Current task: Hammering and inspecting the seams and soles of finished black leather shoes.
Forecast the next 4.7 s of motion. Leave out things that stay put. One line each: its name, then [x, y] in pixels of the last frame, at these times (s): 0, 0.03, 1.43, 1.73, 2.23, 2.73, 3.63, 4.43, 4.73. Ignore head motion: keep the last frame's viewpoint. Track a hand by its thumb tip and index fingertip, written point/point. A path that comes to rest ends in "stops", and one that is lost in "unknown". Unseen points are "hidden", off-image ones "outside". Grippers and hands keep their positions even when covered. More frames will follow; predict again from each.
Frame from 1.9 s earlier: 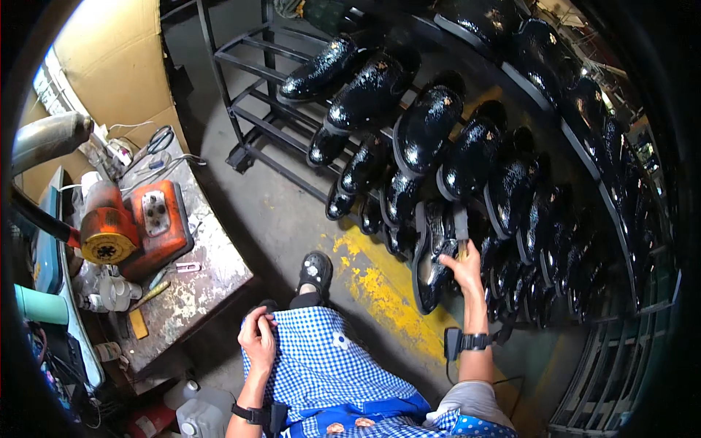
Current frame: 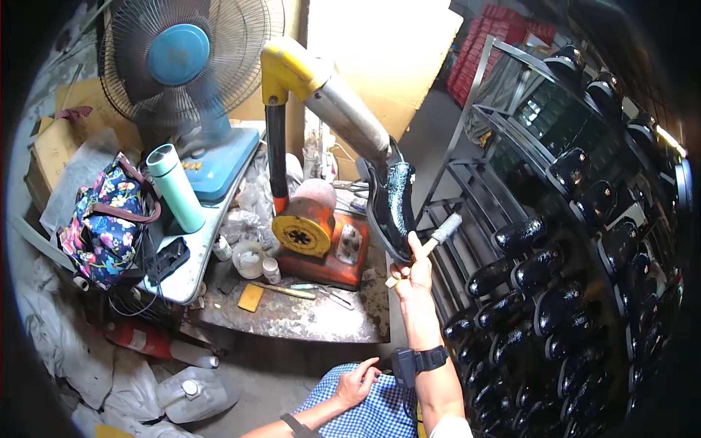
gray-headed brush with wooden handle: [437, 238] [437, 236] [519, 424] [523, 398] [522, 399] [505, 435] [478, 359] [441, 235] [436, 229]
glossy black leather loafer: [390, 204] [390, 202] [527, 392] [517, 368] stops
glossy black leather loafer: [546, 387] [546, 387] [546, 387] [546, 387] [535, 380] [536, 403] [451, 329] [389, 204] [384, 197]
right hand: [412, 234]/[409, 246] [412, 232]/[408, 244] [502, 407]/[517, 411] [511, 392]/[511, 393] [522, 387]/[508, 399] [499, 425]/[491, 429] [444, 372]/[445, 366] [415, 236]/[411, 247] [411, 229]/[407, 242]

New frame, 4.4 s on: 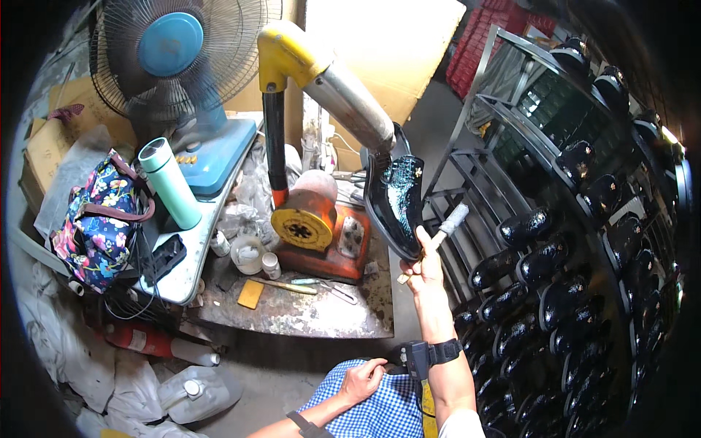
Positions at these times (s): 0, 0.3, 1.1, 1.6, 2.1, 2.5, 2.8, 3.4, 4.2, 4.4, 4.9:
gray-headed brush with wooden handle: [446, 228] [441, 222] [475, 364] [453, 392] [441, 392] [444, 392] [424, 410] [445, 394] [481, 419] [476, 422] [515, 430]
glossy black leather loafer: [394, 197] [390, 190] [421, 304] [414, 374] [425, 390] [430, 391] [433, 389] [432, 392] [436, 383] [473, 389] [515, 410]
left hand: [380, 367]/[383, 360] [380, 367]/[382, 361] [386, 367]/[377, 342] [394, 406]/[379, 362] [391, 416]/[396, 376] [394, 415]/[402, 375] [394, 416]/[404, 374] [394, 415]/[404, 372] [411, 402]/[402, 367] [450, 408]/[440, 377] [440, 419]/[454, 400]
right hand: [419, 229]/[415, 240] [415, 222]/[411, 235] [425, 366]/[434, 355] [462, 411]/[470, 391] [458, 408]/[458, 396] [459, 409]/[457, 397] [447, 419]/[442, 410] [459, 410]/[459, 399] [458, 425]/[461, 414] [459, 437]/[453, 422] [498, 424]/[503, 420]

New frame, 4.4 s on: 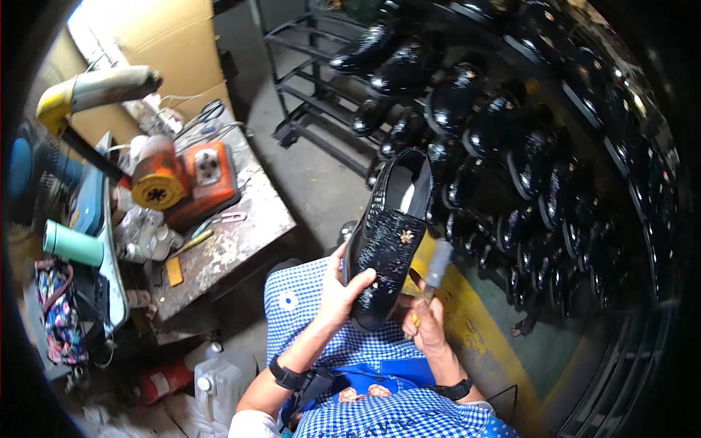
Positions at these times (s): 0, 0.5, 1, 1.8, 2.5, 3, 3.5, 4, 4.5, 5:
gray-headed brush with wooden handle: [434, 274] [504, 261] [506, 217] [499, 303] [462, 278] [420, 240] [322, 130] [251, 103] [257, 91] [310, 120]
glossy black leather loafer: [388, 239] [486, 240] [484, 203] stops
glossy black leather loafer: hidden hidden [511, 218] [502, 255] [373, 263] [308, 231] [236, 126] [189, 111] [198, 114] [227, 121]
left hand: [375, 272]/[353, 242] [393, 286]/[393, 258] [395, 291]/[403, 268] [390, 294]/[398, 272] [281, 240]/[293, 222] [240, 249]/[251, 231] [298, 271]/[294, 261] [296, 270]/[294, 260] [294, 270]/[291, 260] [286, 275]/[288, 266]
right hand: [418, 301]/[410, 283] [479, 262]/[485, 255] [494, 211]/[498, 220] [492, 296]/[474, 298] [435, 308]/[429, 295] [380, 275]/[377, 248] [294, 149]/[299, 160] [228, 113]/[232, 126] [225, 127]/[236, 121] [271, 154]/[284, 127]

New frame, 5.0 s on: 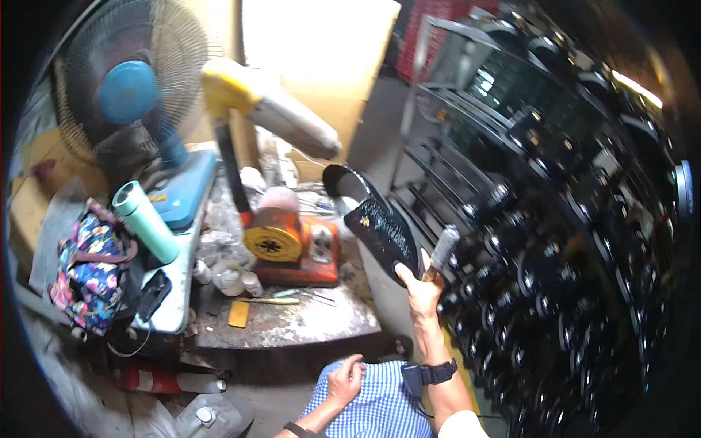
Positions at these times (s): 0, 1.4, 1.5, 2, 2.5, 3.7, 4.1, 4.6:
gray-headed brush with wooden handle: [440, 253] [542, 415] [546, 407] outside [508, 406] [412, 385] [427, 367] [420, 372]
glossy black leather loafer: [378, 224] [534, 362] stops
glossy black leather loafer: hidden [545, 384] [545, 383] [521, 406] [471, 371] [407, 373] [407, 376] [406, 380]
left hand: [355, 365]/[360, 358] [365, 356]/[369, 352] [366, 357]/[370, 353] [363, 357]/[366, 353] [394, 371]/[395, 355] [378, 359]/[406, 361] [383, 366]/[409, 367] [381, 374]/[406, 371]
right hand: [400, 267]/[415, 248] [544, 400]/[530, 407] [545, 393]/[532, 404] outside [483, 418]/[478, 420] [428, 398]/[425, 386] [441, 382]/[442, 366] [448, 380]/[449, 363]

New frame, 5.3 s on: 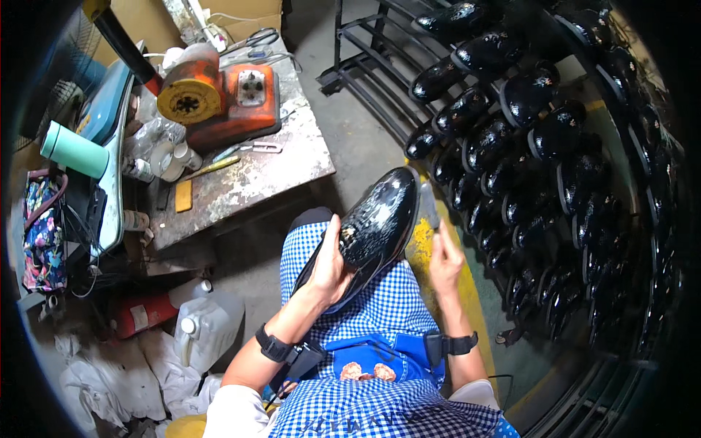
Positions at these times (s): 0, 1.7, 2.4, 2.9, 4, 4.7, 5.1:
gray-headed brush with wooden handle: [430, 210] [413, 217] [395, 239] [395, 241] [454, 168] [346, 27] [338, 29]
glossy black leather loafer: [365, 234] [358, 233] [352, 236] [354, 227] [364, 169] [283, 30] [278, 30]
left hand: [334, 217]/[373, 221] [328, 206]/[362, 216] [322, 206]/[355, 213] [316, 201]/[351, 212] [279, 149]/[301, 154] [343, 243]/[336, 255] [341, 243]/[334, 254]
right hand: [432, 244]/[436, 226] [421, 244]/[425, 224] [411, 254]/[411, 237] [417, 263]/[416, 246] [420, 201]/[412, 177] [321, 38]/[320, 48] [322, 38]/[312, 47]

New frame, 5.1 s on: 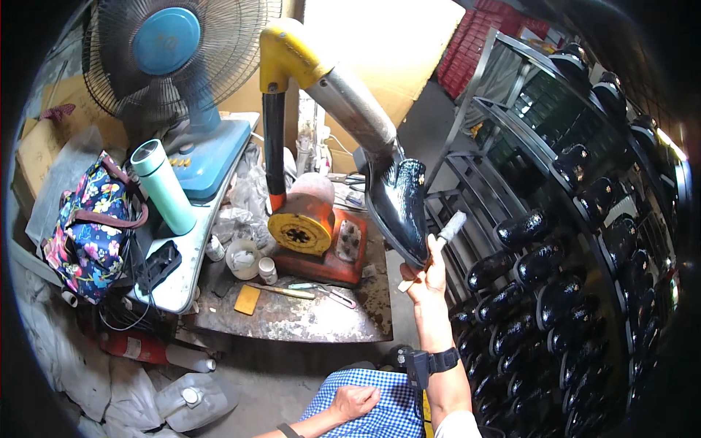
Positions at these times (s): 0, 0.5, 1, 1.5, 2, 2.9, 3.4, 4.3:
gray-headed brush with wooden handle: [447, 233] [466, 265] [448, 221] [452, 250] outside outside outside outside
glossy black leather loafer: [395, 205] [410, 230] [392, 197] [399, 217] [480, 410] [529, 418] stops
glossy black leather loafer: hidden hidden hidden hidden hidden [532, 437] outside [472, 404]
left hand: [379, 392]/[369, 398] [383, 394]/[373, 400] [381, 391]/[372, 397] [375, 393]/[365, 399] [354, 381]/[351, 388] [381, 379]/[373, 385] [376, 379]/[369, 386] [390, 377]/[390, 387]
right hand: [431, 235]/[422, 241] [446, 272]/[436, 279] [425, 224]/[421, 234] [436, 252]/[429, 259] outside [523, 437]/outside outside outside

